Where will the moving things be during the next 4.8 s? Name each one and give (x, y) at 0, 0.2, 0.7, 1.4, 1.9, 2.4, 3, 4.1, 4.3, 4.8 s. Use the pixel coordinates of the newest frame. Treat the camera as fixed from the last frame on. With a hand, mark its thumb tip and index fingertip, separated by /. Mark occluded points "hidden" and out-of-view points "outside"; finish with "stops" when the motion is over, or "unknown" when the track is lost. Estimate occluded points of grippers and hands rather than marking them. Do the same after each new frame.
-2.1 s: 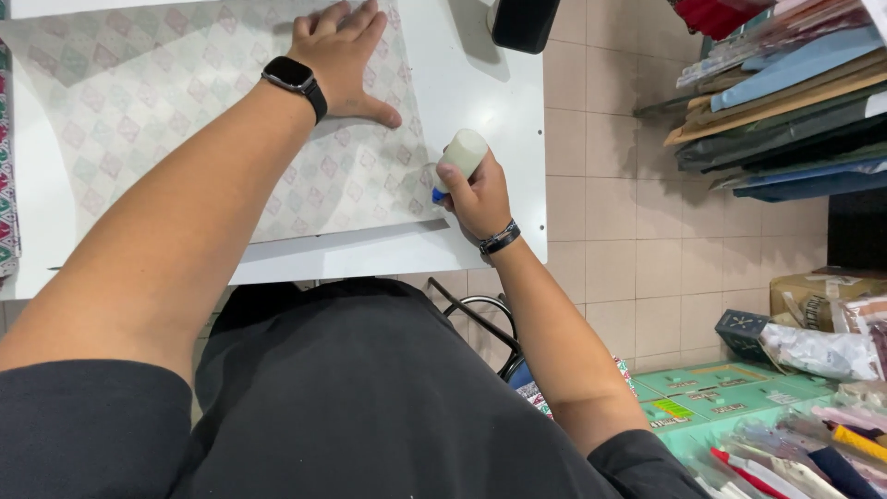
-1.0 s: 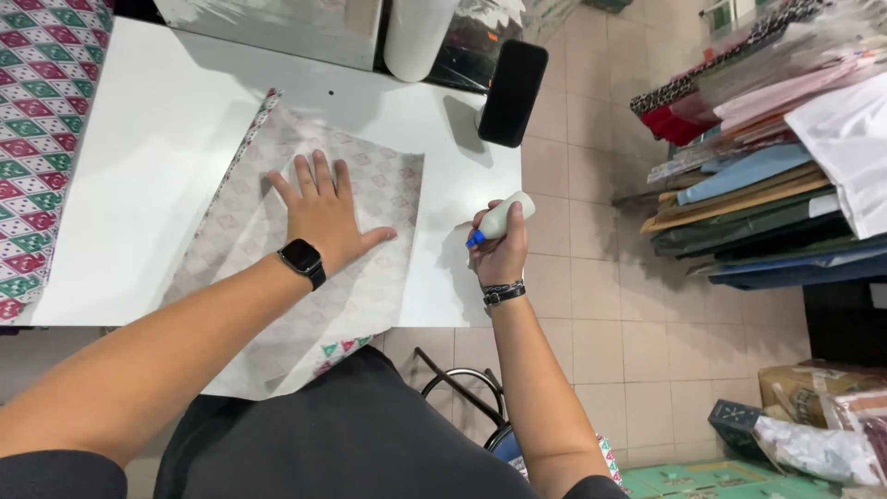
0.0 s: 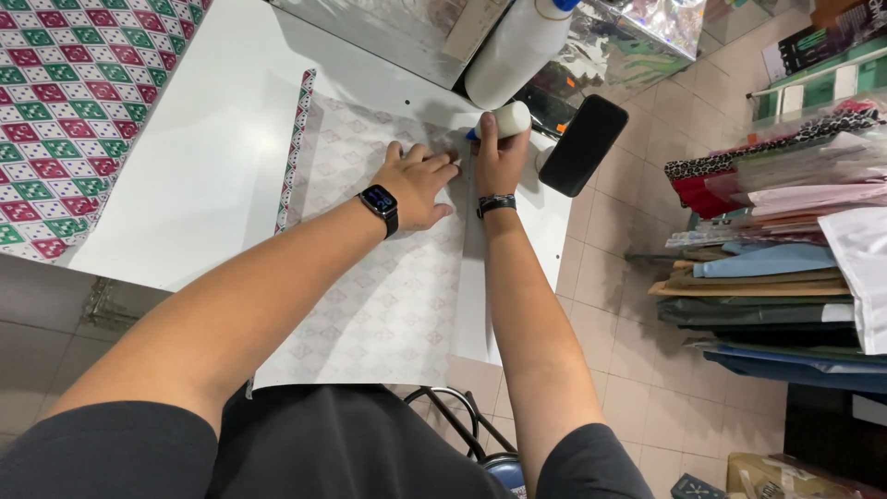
diamond-patterned wrapping paper sheet: (367, 252) (365, 252) (370, 249) (367, 236) (364, 228) (363, 221) (365, 229) (359, 201) stops
small glue bottle with blue cap: (503, 123) (500, 125) (498, 154) (496, 211) (494, 269) (499, 320) (527, 301) (534, 293) stops
left hand: (451, 205)/(452, 171) (450, 206)/(447, 171) (451, 205)/(445, 174) (446, 187)/(438, 162) (442, 180)/(435, 155) (439, 177)/(436, 153) (218, 277)/(290, 292) (255, 256)/(259, 250) (256, 257)/(255, 252) (299, 244)/(307, 192)
right hand: (485, 114)/(507, 107) (487, 117)/(506, 110) (483, 150)/(498, 145) (482, 209)/(493, 207) (480, 270)/(488, 259) (486, 322)/(489, 313) (507, 295)/(538, 321) (327, 307)/(345, 247) (326, 311)/(343, 248) (317, 314)/(332, 248)

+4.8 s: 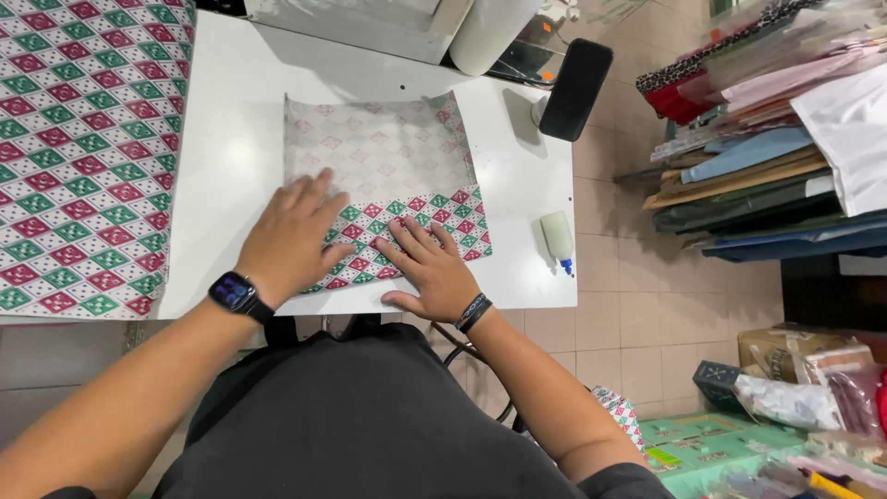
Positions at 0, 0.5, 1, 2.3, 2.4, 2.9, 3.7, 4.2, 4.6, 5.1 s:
diamond-patterned wrapping paper sheet: (385, 191) (373, 183) (373, 184) (387, 191) (387, 185) (403, 186) (406, 186) (434, 179) (445, 192) (442, 192)
left hand: (352, 246)/(344, 197) (369, 275)/(357, 203) (345, 289)/(350, 203) (314, 251)/(340, 227) (362, 273)/(385, 260) (441, 304)/(459, 279) (429, 304)/(459, 278) (395, 280)/(401, 280) (385, 269)/(391, 271) (383, 265)/(402, 254)
right hand: (380, 304)/(377, 242) (379, 305)/(376, 247) (430, 299)/(439, 258) (423, 302)/(450, 295) (405, 310)/(424, 305) (493, 267)/(488, 267) (497, 244)/(497, 244) (455, 286)/(453, 286) (434, 296)/(434, 294) (432, 302)/(433, 300)

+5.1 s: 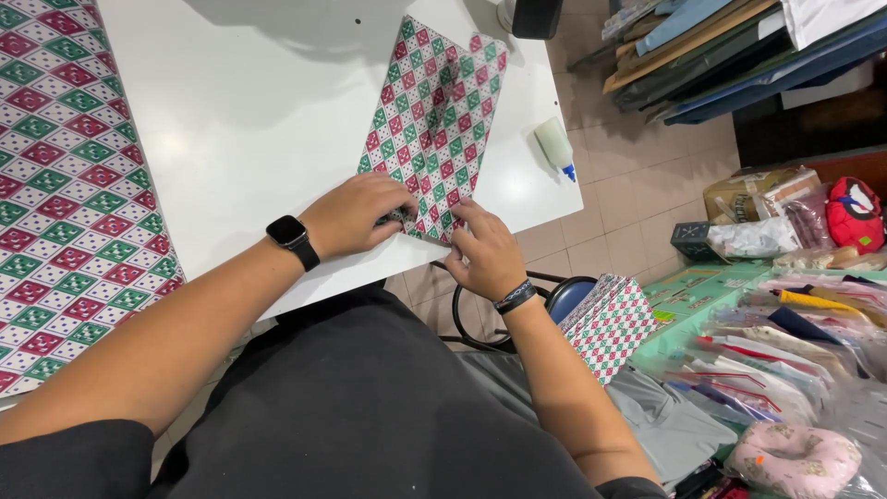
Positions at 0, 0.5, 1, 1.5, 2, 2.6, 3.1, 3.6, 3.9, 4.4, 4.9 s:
left hand: (400, 225)/(414, 207) (433, 192)/(428, 196) (431, 196)/(424, 209) (436, 193)/(431, 206) (449, 209)/(441, 218) (435, 210)/(424, 219) (426, 211)/(418, 219) (427, 221)/(425, 215) (425, 224)/(427, 218) (422, 231)/(432, 222) (432, 226)/(445, 240)
right hand: (455, 245)/(456, 244) (459, 246)/(460, 245) (455, 246)/(457, 245) (483, 230)/(491, 208) (495, 227)/(512, 194) (444, 230)/(456, 188) (436, 230)/(444, 190) (431, 229)/(440, 189) (430, 230)/(438, 190) (451, 235)/(460, 197) (466, 230)/(482, 193)

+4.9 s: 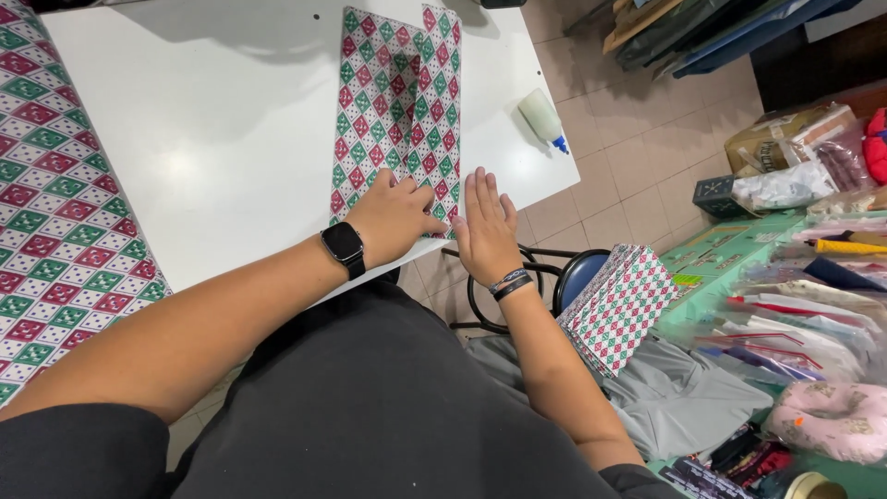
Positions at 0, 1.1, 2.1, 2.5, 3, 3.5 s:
diamond-patterned wrapping paper sheet: (398, 125) (392, 126) (362, 159) (359, 165) (358, 166) (417, 221)
left hand: (418, 219)/(434, 231) (414, 227)/(448, 231) (324, 207)/(311, 162) (329, 213)/(307, 163) (327, 214)/(300, 163) (408, 290)/(371, 270)
right hand: (456, 218)/(468, 178) (465, 46)/(485, 17) (318, 235)/(322, 175) (403, 214)/(439, 161) (428, 201)/(470, 159) (461, 253)/(481, 229)

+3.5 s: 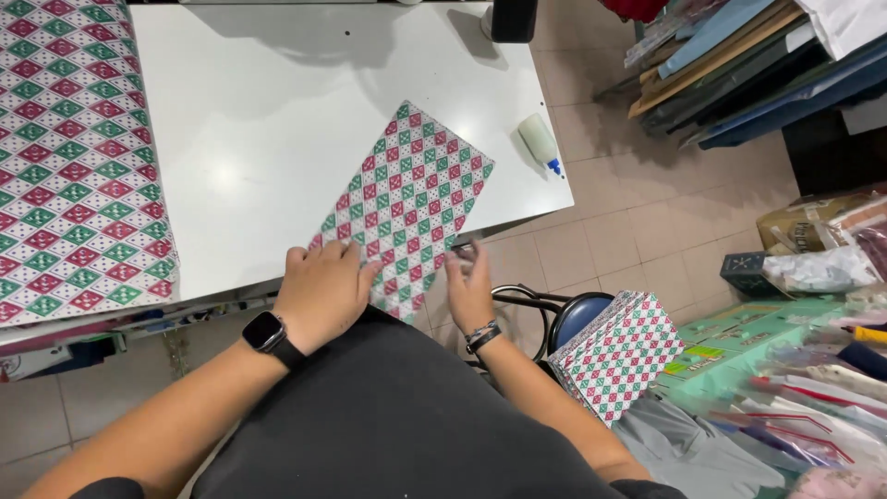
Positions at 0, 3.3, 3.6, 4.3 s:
diamond-patterned wrapping paper sheet: (402, 208) (624, 346) stops
right hand: (446, 255)/(471, 238) (542, 352)/(541, 352) (492, 375)/(496, 378) (487, 338)/(493, 339)

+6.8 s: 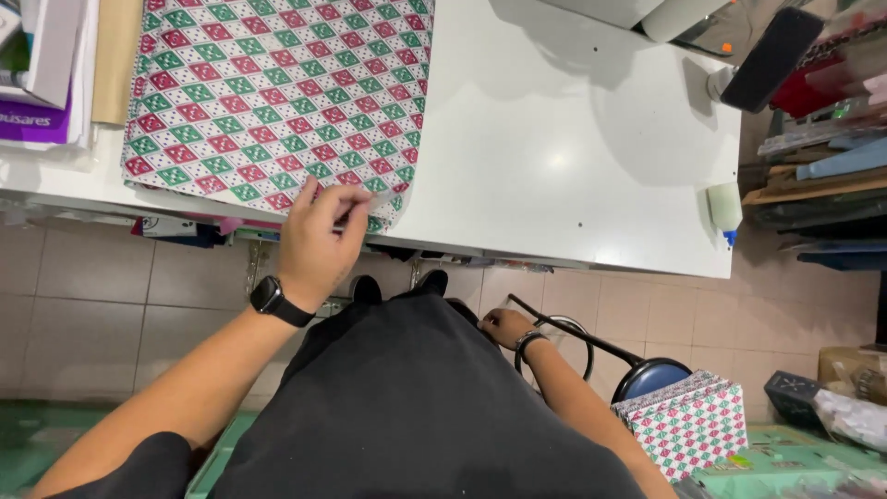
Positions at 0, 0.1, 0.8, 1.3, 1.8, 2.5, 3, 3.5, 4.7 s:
diamond-patterned wrapping paper sheet: (280, 94) (278, 98) (281, 100) (281, 91) (282, 73) outside (617, 58) (579, 72) (502, 137)
left hand: (368, 204)/(370, 198) (371, 204)/(364, 196) (398, 216)/(374, 198) (405, 223)/(380, 210) (378, 197)/(370, 195) (328, 1)/outside outside outside (645, 153)/(650, 110)
right hand: (480, 324)/(485, 324) (480, 326)/(486, 325) (488, 323)/(494, 324) (488, 324)/(493, 321) (477, 309)/(474, 306) (463, 268)/(452, 254) (505, 272)/(519, 229) (559, 281)/(609, 238) (593, 222)/(604, 184)

